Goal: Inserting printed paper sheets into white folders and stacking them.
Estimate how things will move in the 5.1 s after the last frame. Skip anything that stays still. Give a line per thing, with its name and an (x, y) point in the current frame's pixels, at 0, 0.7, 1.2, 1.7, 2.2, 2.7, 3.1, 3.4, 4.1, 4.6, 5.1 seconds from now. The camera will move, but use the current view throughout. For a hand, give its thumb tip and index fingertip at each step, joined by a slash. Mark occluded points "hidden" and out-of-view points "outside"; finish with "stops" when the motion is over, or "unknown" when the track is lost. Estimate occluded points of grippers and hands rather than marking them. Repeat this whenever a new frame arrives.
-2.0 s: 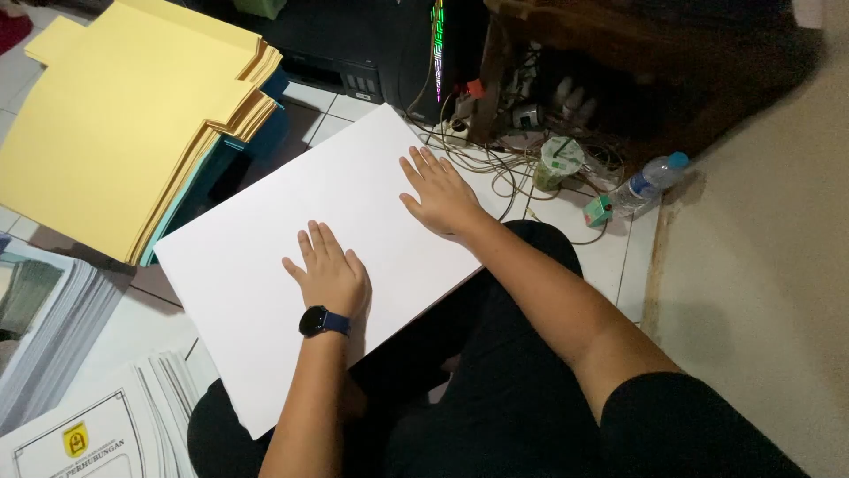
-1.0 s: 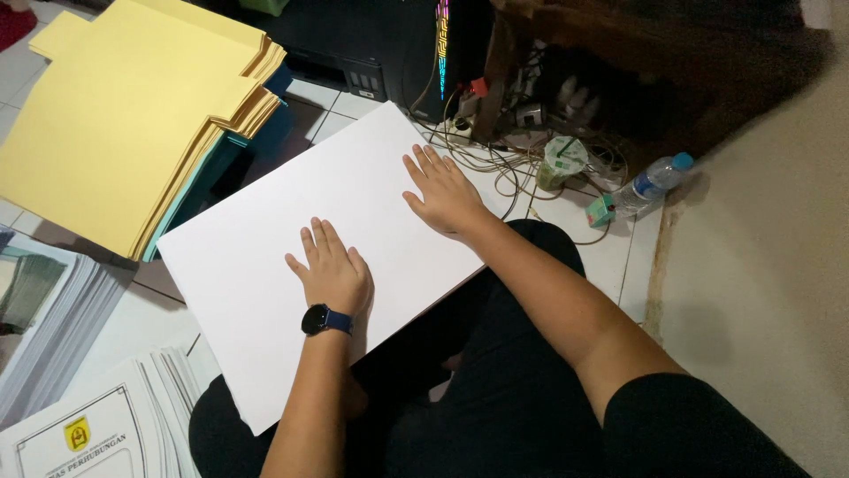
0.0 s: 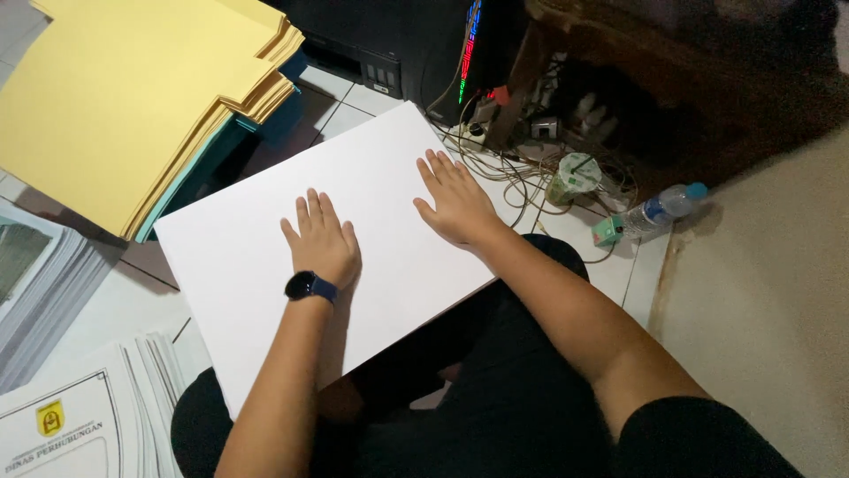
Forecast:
white folder with printed cover and yellow crest: (64, 461) (64, 461) (64, 461) (64, 461) (64, 461) (64, 461) (64, 461) (64, 461) (64, 461) outside outside
left hand: (347, 224)/(324, 198) (377, 302)/(350, 272) (371, 308)/(348, 269) (378, 297)/(363, 262) (343, 212)/(319, 190) (330, 200)/(305, 179) (370, 312)/(353, 273) (362, 324)/(346, 289) outside outside outside
right hand: (414, 201)/(420, 165) (353, 258)/(335, 224) (295, 188)/(287, 158) (395, 198)/(401, 164) (399, 201)/(404, 166) (397, 198)/(404, 164) (373, 227)/(369, 193) (329, 228)/(315, 199) outside outside outside

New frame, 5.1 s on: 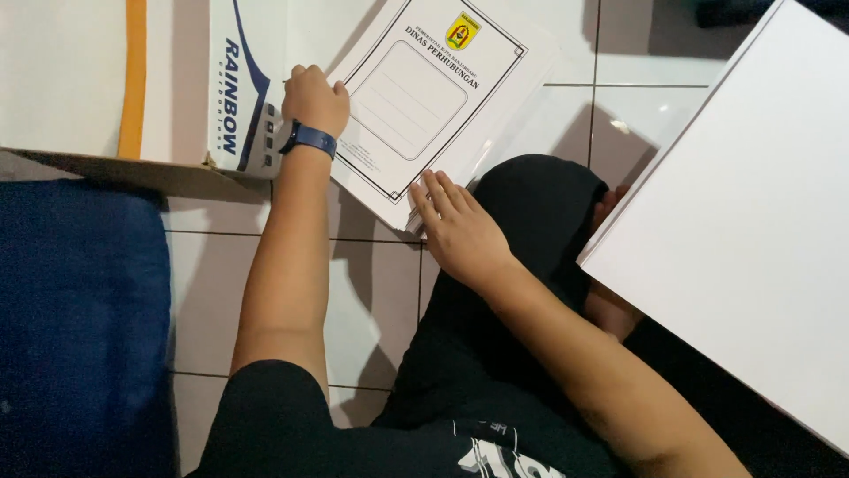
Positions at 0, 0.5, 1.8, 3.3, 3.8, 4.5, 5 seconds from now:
white folder with printed cover and yellow crest: (415, 97) (414, 86) hidden outside outside outside outside
left hand: (336, 81)/(324, 87) (336, 80)/(325, 54) (445, 107)/(444, 63) (820, 332)/(845, 273) (813, 326)/outside (800, 337)/outside (802, 339)/(848, 271)
right hand: (430, 228)/(413, 187) (439, 228)/(419, 188) (654, 311)/(687, 241) outside outside outside outside

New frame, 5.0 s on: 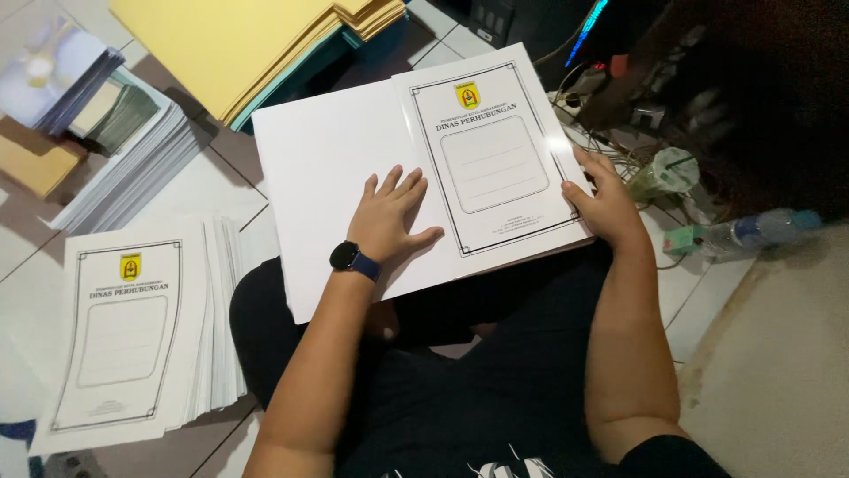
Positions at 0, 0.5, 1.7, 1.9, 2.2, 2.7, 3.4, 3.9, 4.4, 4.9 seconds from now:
white folder with printed cover and yellow crest: (488, 159) (485, 141) (426, 185) stops
left hand: (444, 231)/(427, 180) (441, 226)/(427, 184) (419, 191)/(423, 162) (416, 190)/(416, 159) (409, 185)/(400, 154) (405, 186)/(398, 155) stops
right hand: (565, 186)/(578, 148) (521, 183)/(496, 161) (443, 232)/(421, 191) (432, 208)/(415, 170) (423, 205)/(416, 169) (400, 140)/(397, 108) (398, 128)/(395, 99) (397, 139)/(396, 107) stops

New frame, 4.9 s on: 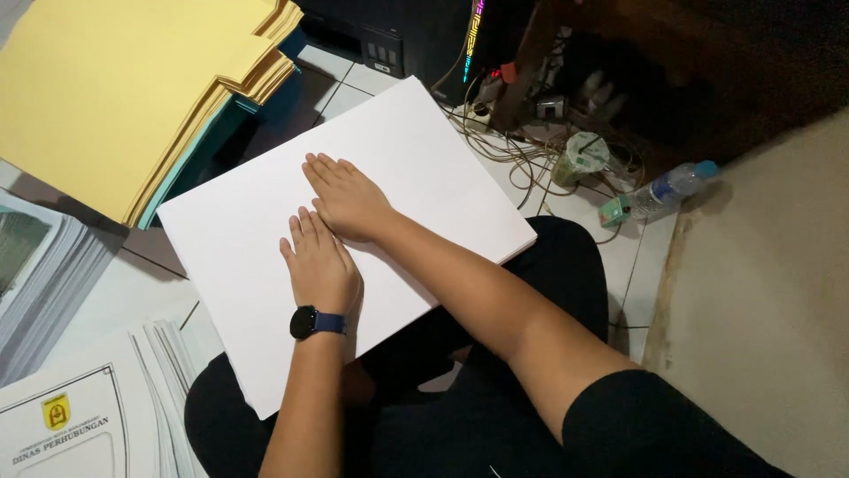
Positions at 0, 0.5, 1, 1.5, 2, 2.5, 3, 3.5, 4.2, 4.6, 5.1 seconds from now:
left hand: (332, 241)/(314, 214) (327, 242)/(309, 215) (376, 252)/(357, 220) (354, 203)/(331, 180) (334, 176)/(309, 157) (401, 282)/(377, 251) (328, 161)/(304, 142) (398, 263)/(371, 235) (315, 194)/(297, 164) (320, 185)/(300, 161) (363, 217)/(337, 192)
right hand: (315, 201)/(305, 167) (313, 174)/(303, 147) (416, 200)/(414, 165) (418, 198)/(415, 165) (419, 196)/(416, 163) (421, 198)/(418, 165) (422, 195)/(418, 161) (416, 197)/(416, 163) (341, 207)/(329, 180) (358, 119)/(357, 96) (436, 165)/(440, 134)

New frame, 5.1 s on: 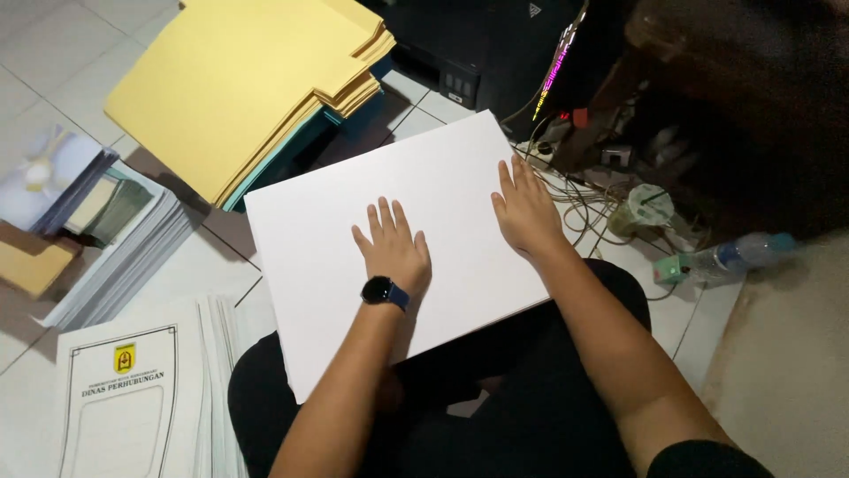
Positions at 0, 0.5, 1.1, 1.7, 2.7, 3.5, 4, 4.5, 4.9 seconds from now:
left hand: (419, 233)/(398, 206) (424, 259)/(406, 231) (388, 167)/(371, 149) (422, 264)/(407, 233) (383, 178)/(369, 156) (379, 168)/(365, 154) (388, 193)/(374, 168) (398, 246)/(393, 216) (397, 245)/(391, 216)
right hand: (495, 195)/(503, 167) (497, 200)/(505, 174) (498, 196)/(505, 168) (497, 201)/(506, 172) (472, 217)/(480, 182) (442, 354)/(419, 283) (407, 222)/(395, 194) stops

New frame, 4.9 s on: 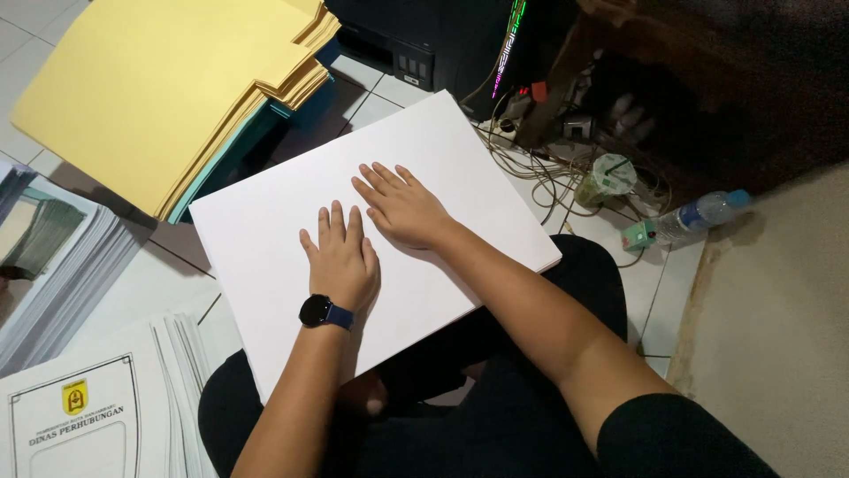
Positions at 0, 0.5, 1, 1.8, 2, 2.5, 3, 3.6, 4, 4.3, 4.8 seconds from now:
left hand: (365, 240)/(356, 210) (365, 240)/(356, 209) (364, 241)/(355, 209) (355, 240)/(340, 210) (356, 240)/(340, 210) (389, 249)/(381, 216) (367, 183)/(361, 156) (368, 193)/(350, 168) (435, 310)/(419, 272) (396, 276)/(379, 243) (377, 263)/(357, 231)
right hand: (367, 210)/(351, 182) (366, 210)/(351, 182) (366, 211)/(351, 182) (339, 181)/(322, 155) (347, 184)/(336, 158) (439, 173)/(447, 144) (439, 170)/(451, 141) (438, 171)/(451, 142) (439, 175)/(453, 144) (436, 177)/(451, 145) (342, 197)/(326, 169)

